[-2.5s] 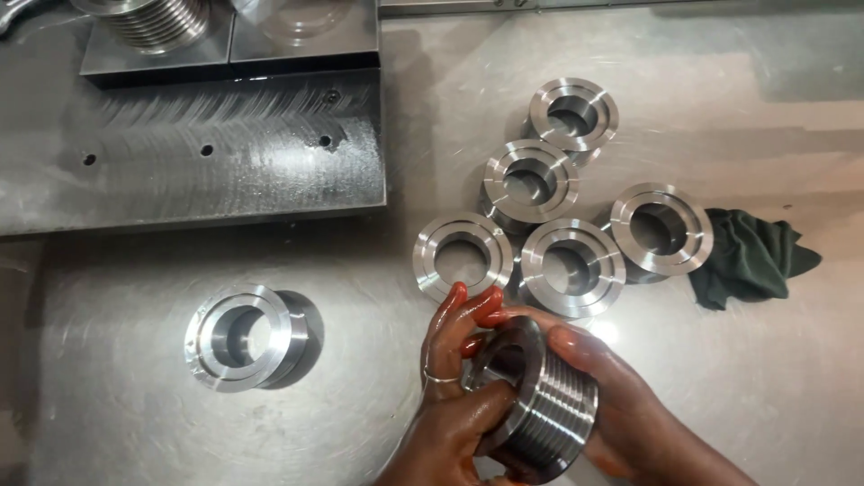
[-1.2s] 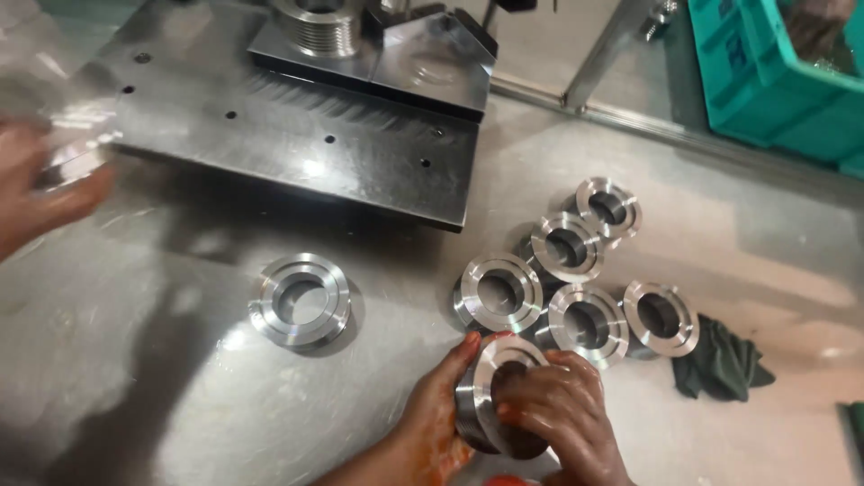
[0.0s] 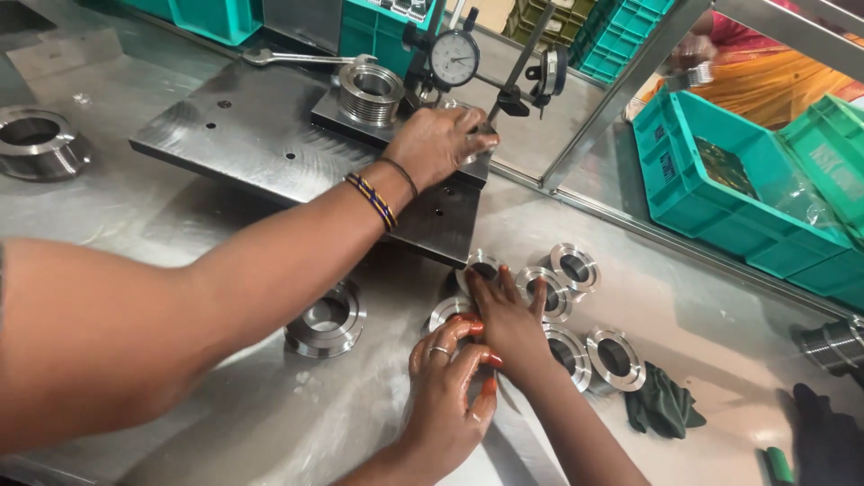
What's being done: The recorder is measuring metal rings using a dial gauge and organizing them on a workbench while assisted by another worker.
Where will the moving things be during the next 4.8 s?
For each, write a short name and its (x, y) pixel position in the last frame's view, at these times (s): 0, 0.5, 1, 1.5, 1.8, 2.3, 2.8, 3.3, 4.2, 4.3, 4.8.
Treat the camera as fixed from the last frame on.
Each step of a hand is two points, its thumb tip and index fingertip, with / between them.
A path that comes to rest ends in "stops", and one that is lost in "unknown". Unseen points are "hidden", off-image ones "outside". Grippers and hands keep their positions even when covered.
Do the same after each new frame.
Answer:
grooved steel ring: (455, 321) (510, 277) stops
grooved steel ring: (571, 271) (594, 267) (604, 255) stops
grooved steel ring: (541, 296) (558, 295) (572, 292) stops
grooved steel ring: (481, 273) (541, 243) (551, 240) stops
grooved steel ring: (560, 358) (560, 358) (549, 351) (574, 351) stops
grooved steel ring: (612, 362) (612, 362) (614, 341) (623, 303) (631, 301) stops
left hand: (489, 388)/(491, 363) (484, 388)/(489, 367) (514, 426)/(520, 406) (508, 415)/(512, 398) (503, 409)/(508, 392) (501, 407)/(508, 391) (503, 414)/(510, 396) (505, 418)/(510, 400) (508, 425)/(515, 405) stops
right hand: (470, 332)/(472, 273) (523, 268)/(543, 251) (570, 348)/(602, 310) (586, 334)/(605, 285) stops

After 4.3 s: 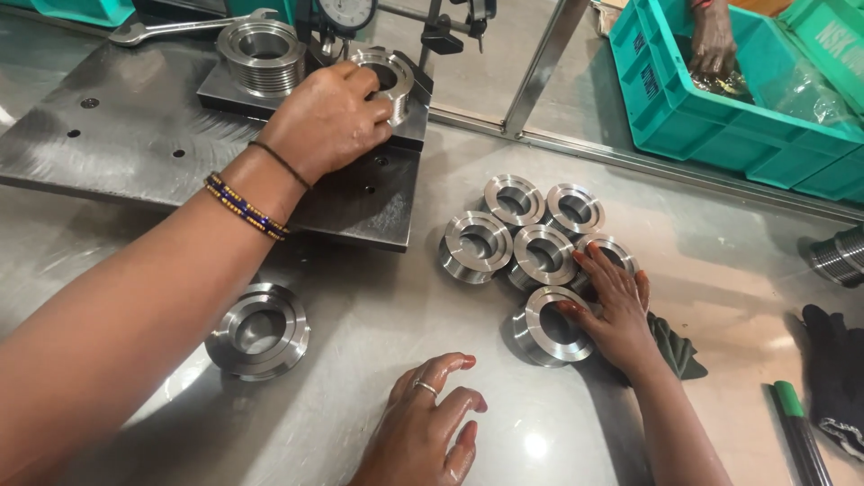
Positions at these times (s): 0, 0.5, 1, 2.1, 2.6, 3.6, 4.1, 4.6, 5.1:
left hand: (470, 436)/(477, 410) (470, 434)/(477, 412) (472, 435)/(476, 413) (471, 433)/(476, 410) (471, 433)/(475, 410) (472, 432)/(476, 410) (473, 439)/(478, 413) (465, 410)/(470, 390) (407, 111)/(417, 103)
right hand: (558, 308)/(578, 255) (559, 308)/(578, 255) (559, 307)/(579, 254) (561, 308)/(580, 255) (560, 307)/(579, 253) (560, 307)/(579, 254) (558, 309)/(579, 256) (559, 308)/(579, 254) (538, 314)/(549, 253)

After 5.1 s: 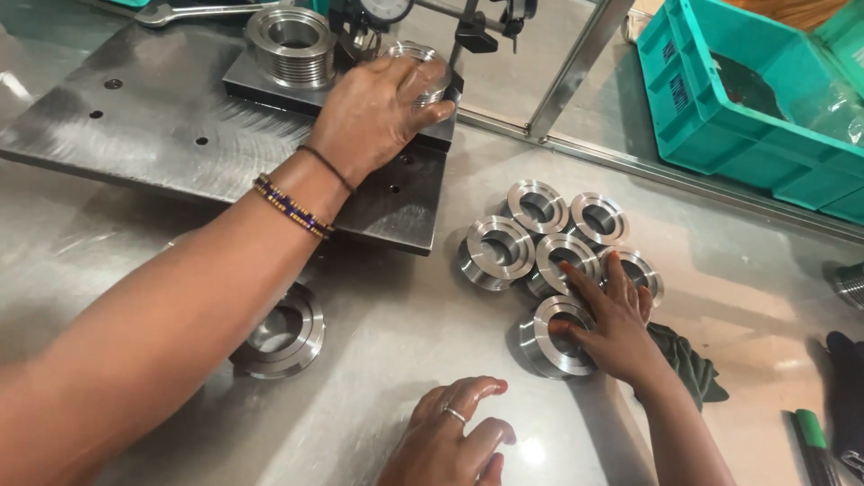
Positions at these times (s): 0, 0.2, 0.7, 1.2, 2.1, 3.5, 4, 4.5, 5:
grooved steel ring: (497, 252) (497, 252) (497, 252) (525, 196) (545, 192) stops
grooved steel ring: (597, 220) (597, 220) (602, 206) (623, 190) (639, 192) stops
grooved steel ring: (564, 265) (564, 265) (568, 245) (580, 235) (603, 215) stops
grooved steel ring: (536, 209) (536, 209) (536, 209) (568, 165) (592, 171) stops
grooved steel ring: (275, 331) (275, 331) (275, 331) (275, 331) (276, 322) (404, 410) (490, 375) (529, 399) (535, 396)
left hand: (437, 107)/(448, 99) (429, 104)/(436, 88) (438, 95)/(452, 86) (426, 92)/(435, 89) (321, 352)/(317, 325) (397, 407)/(374, 343) (520, 417)/(495, 351) (518, 456)/(540, 394) (541, 442)/(534, 407)
right hand: (556, 325)/(571, 263) (548, 290)/(577, 238) (521, 231)/(549, 200) (547, 193)/(580, 176) (645, 375)/(681, 343) (590, 406)/(610, 351) (548, 402)/(541, 322) (569, 355)/(505, 336) (585, 363)/(514, 341)

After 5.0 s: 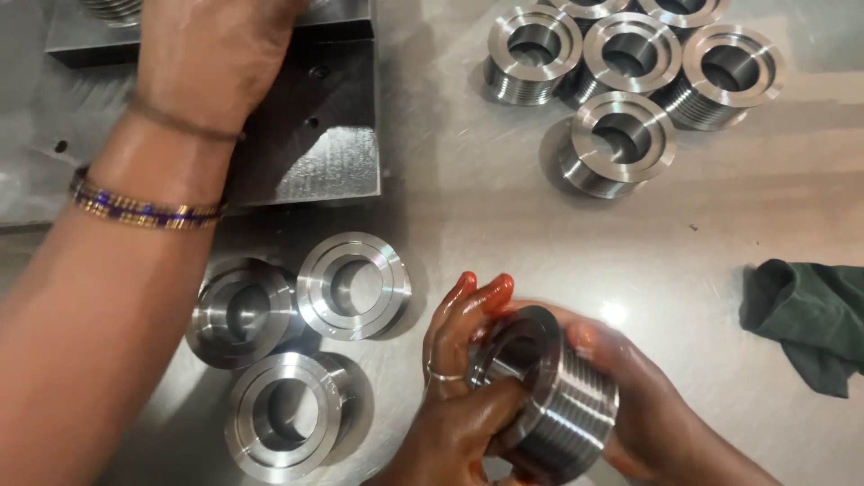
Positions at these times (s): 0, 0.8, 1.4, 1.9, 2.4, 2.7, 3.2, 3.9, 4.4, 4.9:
grooved steel ring: (545, 393) (547, 387) (508, 312) (506, 351) (526, 227) (528, 194) stops
grooved steel ring: (352, 286) (352, 286) (352, 286) (352, 286) (369, 275) (457, 319) (546, 398) (532, 396) (481, 338) (484, 349)
left hand: (565, 457)/(555, 393) (573, 454)/(558, 388) (438, 320)/(470, 293) (429, 306)/(481, 284) (415, 327)/(361, 292) (520, 372)/(486, 323) (563, 480)/(549, 433) (562, 477)/(555, 403) (422, 332)/(474, 284) (409, 315)/(468, 294)
right hand: (611, 347)/(512, 308) (567, 354)/(508, 304) (516, 360)/(578, 262) (505, 427)/(500, 370) (605, 277)/(571, 278) (561, 356)/(598, 261) (590, 338)/(515, 315) (512, 452)/(522, 329) (493, 427)/(507, 403) (477, 427)/(479, 381)

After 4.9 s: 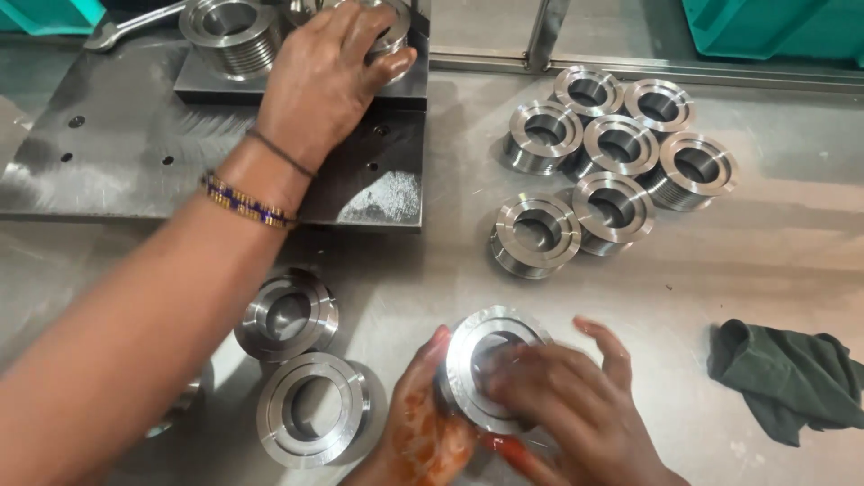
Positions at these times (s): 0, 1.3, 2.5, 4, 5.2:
grooved steel ring: (497, 370) (613, 309) (609, 316) stops
grooved steel ring: (315, 409) (315, 409) (315, 409) (315, 409) (543, 429)
grooved steel ring: (288, 316) (469, 349) (545, 417) (485, 383) (514, 314)
left hand: (436, 334)/(484, 323) (495, 390)/(459, 367) (560, 467)/(542, 437) (448, 357)/(443, 307) (543, 456)/(542, 458)
right hand: (490, 435)/(495, 390) (538, 368)/(544, 339) (579, 368)/(518, 355) (492, 441)/(501, 403) (574, 385)/(514, 364)

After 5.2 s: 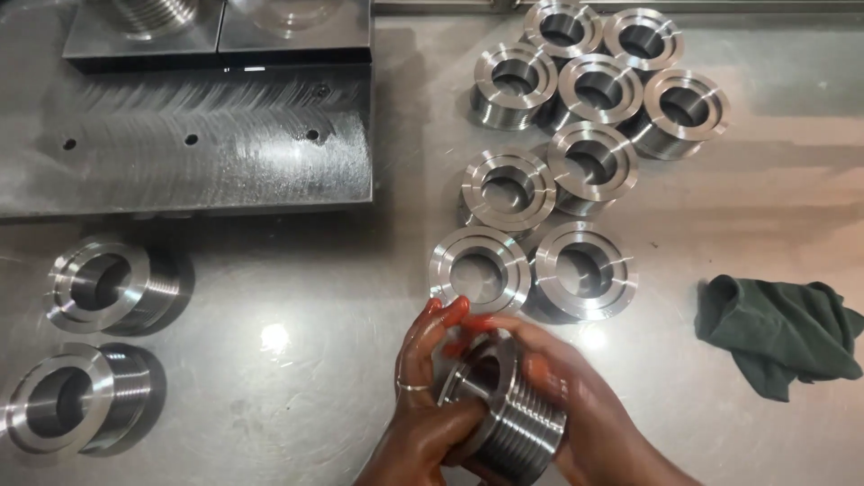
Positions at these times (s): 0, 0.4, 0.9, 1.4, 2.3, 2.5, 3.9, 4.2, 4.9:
grooved steel ring: (504, 409) (489, 412) (456, 397) (496, 417) (529, 391) stops
grooved steel ring: (74, 401) (74, 401) (74, 401) (74, 401) outside outside (420, 484) outside (640, 426)
grooved steel ring: (111, 286) (111, 286) (111, 286) (111, 286) (111, 286) (111, 286) (111, 286) (111, 286) (92, 299)
left hand: (510, 432)/(510, 433) (484, 400)/(466, 334) (380, 348)/(450, 332) (336, 381)/(332, 355) outside/(394, 436) outside unknown
right hand: (542, 354)/(479, 330) (534, 371)/(481, 333) (501, 448)/(512, 387) (499, 446)/(506, 434) outside/(432, 456) outside/(438, 433) outside outside outside/(632, 478)

